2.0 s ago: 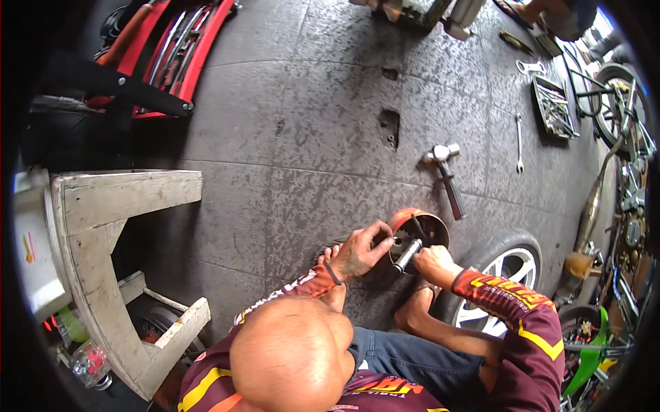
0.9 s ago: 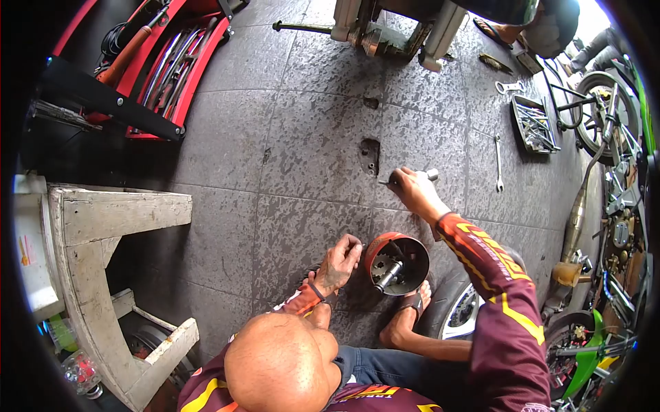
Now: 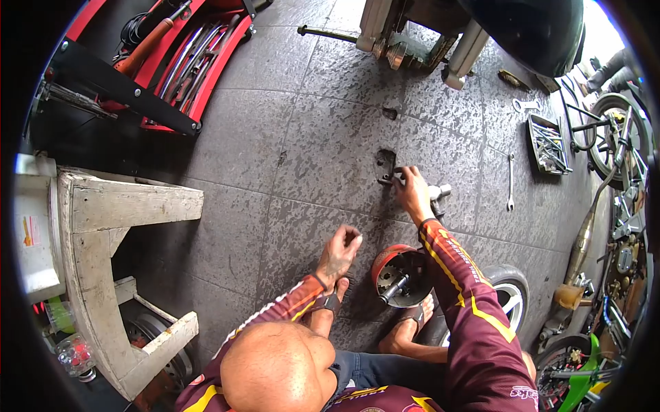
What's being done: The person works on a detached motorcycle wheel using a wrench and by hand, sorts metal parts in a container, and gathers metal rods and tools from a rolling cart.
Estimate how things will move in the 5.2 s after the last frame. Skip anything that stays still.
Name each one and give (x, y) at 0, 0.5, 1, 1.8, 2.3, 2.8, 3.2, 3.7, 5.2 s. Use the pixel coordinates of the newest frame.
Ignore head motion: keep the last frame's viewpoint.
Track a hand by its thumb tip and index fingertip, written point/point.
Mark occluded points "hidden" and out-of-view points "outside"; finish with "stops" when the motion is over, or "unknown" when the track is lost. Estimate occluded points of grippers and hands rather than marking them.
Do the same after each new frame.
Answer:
round red metal parts container: (402, 276) (402, 276) (402, 276) (380, 268) (249, 148) (248, 153) (220, 344) outside hidden
short dark metal tool: (399, 175) (436, 181) (451, 233) (453, 234) (454, 230) hidden hidden hidden hidden
left hand: (360, 236)/(358, 236) (389, 185)/(386, 180) (378, 192)/(379, 184) (350, 271)/(352, 252) (236, 170)/(249, 180) (221, 196)/(230, 203) (98, 387)/(94, 320) unknown
right hand: (397, 178)/(401, 171) (436, 190)/(436, 183) (452, 235)/(456, 230) (449, 241)/(459, 232) (448, 235)/(453, 227) (366, 270)/(359, 238) (286, 406)/(306, 379) unknown

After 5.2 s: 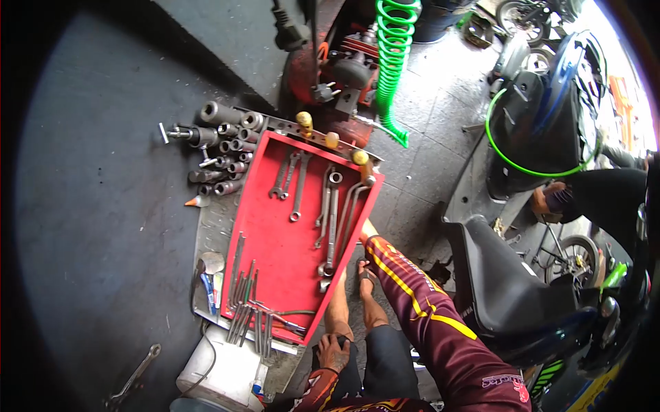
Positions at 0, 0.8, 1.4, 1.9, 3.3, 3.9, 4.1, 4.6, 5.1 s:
bunch of long metal rods: (247, 314) (247, 314) (247, 314) (247, 314) (249, 312) (248, 300) (249, 302) (250, 302) (245, 299)
short dark metal tool: hidden (378, 225) hidden hidden (377, 405) (370, 409) stops
right hand: (340, 213)/(341, 205) (383, 222)/(380, 220) (384, 351)/(395, 349) (401, 364)/(406, 357) (373, 404)/(373, 399) (369, 409)/(366, 406) stops

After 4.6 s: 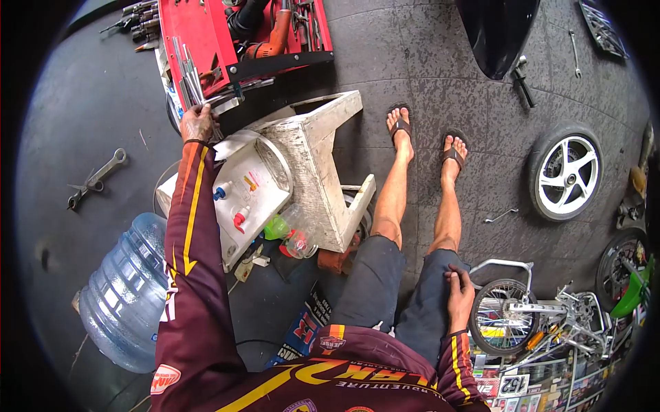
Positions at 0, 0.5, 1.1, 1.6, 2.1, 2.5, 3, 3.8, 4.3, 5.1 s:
bunch of long metal rods: (191, 82) (193, 86) (194, 89) (197, 85) (197, 85) (196, 89) (196, 90) (191, 91) (191, 92) (196, 102)
short dark metal tool: (457, 276) (454, 272) (451, 268) (452, 267) (452, 265) (452, 265) (448, 263) (450, 261) (455, 258) (457, 251)
left hand: (210, 102)/(210, 107) (206, 99)/(203, 105) (209, 109)/(199, 115) (216, 99)/(212, 103) (217, 100)/(213, 102) (196, 101)/(198, 102) (198, 113)/(192, 114) (193, 106)/(193, 110) (194, 107)/(192, 111) (193, 117)/(189, 110)
right hand: (456, 273)/(452, 266) (454, 267)/(449, 262) (450, 264)/(446, 260) (451, 264)/(447, 259) (451, 261)/(446, 257) (450, 260)/(446, 255) (447, 257)/(443, 252) (449, 257)/(443, 253) (455, 255)/(449, 252) (457, 248)/(452, 244)

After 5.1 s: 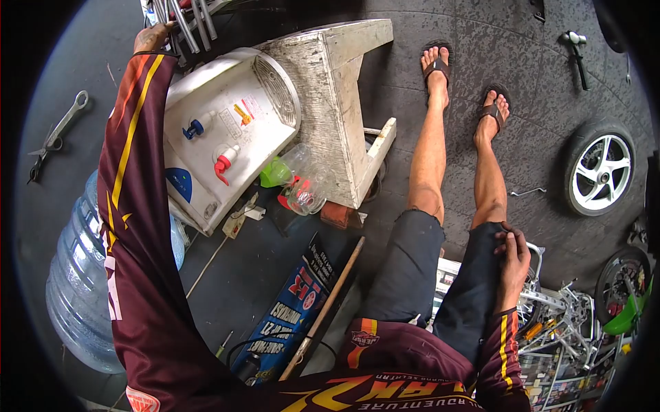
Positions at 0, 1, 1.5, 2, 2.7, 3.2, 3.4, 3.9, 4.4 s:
bunch of long metal rods: (180, 21) outside outside (161, 10) stops
short dark metal tool: (510, 235) (507, 238) (506, 235) (508, 237) (471, 219) hidden hidden hidden hidden
left hand: (173, 36)/(170, 29) outside/(195, 2) (188, 8)/(184, 15) (131, 21)/(125, 28) unknown
right hand: (512, 231)/(504, 224) (508, 233)/(500, 225) (508, 231)/(500, 223) (510, 232)/(502, 223) (469, 206)/(444, 170) unknown

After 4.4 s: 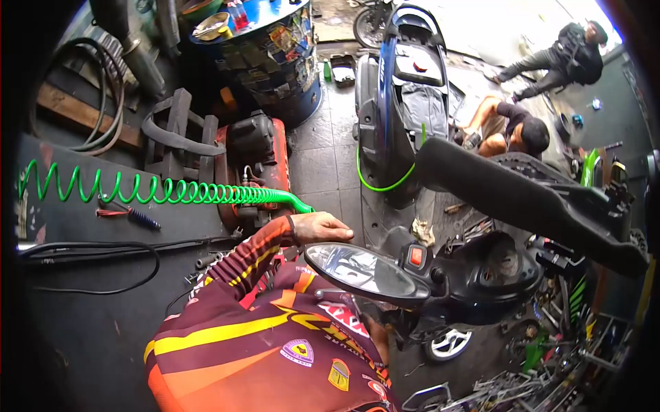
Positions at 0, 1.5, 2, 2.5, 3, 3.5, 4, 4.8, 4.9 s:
thin steel punch rod: hidden hidden (324, 245) (332, 228) (340, 210) hidden hidden hidden hidden
short dark metal tool: hidden hidden hidden hidden (328, 217) (329, 231) hidden hidden hidden
left hand: (351, 237)/(349, 245) (342, 258)/(356, 259) (335, 212)/(338, 229) (337, 205)/(339, 208) (345, 177)/(343, 176) (344, 167)/(343, 175) (361, 275)/(354, 285) (377, 282)/(368, 291) (376, 283)/(369, 291)
right hand: (359, 325)/(364, 315) (327, 280)/(327, 282) (317, 241)/(317, 242) (319, 228)/(318, 230) (330, 206)/(325, 206) (328, 223)/(321, 221) (323, 297)/(318, 295) (367, 273)/(364, 275) (366, 271)/(364, 273)

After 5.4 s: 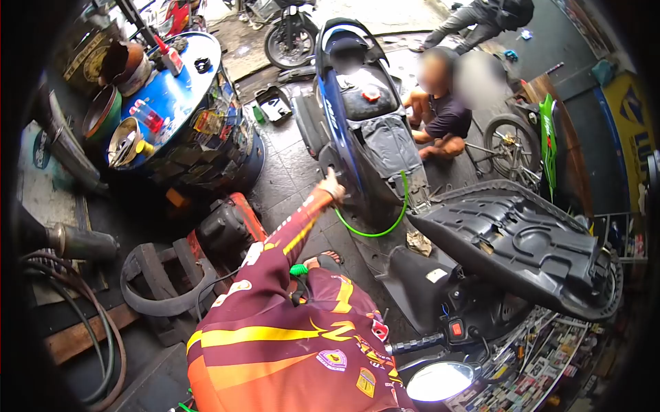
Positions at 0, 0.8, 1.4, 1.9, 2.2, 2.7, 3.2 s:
thin steel punch rod: hidden hidden hidden (345, 264) (348, 285) (327, 372) hidden
short dark metal tool: hidden hidden hidden (347, 279) (337, 292) (326, 379) hidden
left hand: (341, 191)/(331, 173) (413, 315)/(395, 328) (392, 313)/(384, 310) (356, 228)/(348, 229) (347, 249)/(338, 250) (371, 220)/(376, 221) (394, 169)/(402, 165)
right hand: (390, 318)/(388, 318) (378, 325)/(377, 324) (368, 324)/(368, 323) (337, 274)/(342, 273) (337, 286)/(337, 286) (320, 370)/(327, 378) (321, 359)/(330, 368)

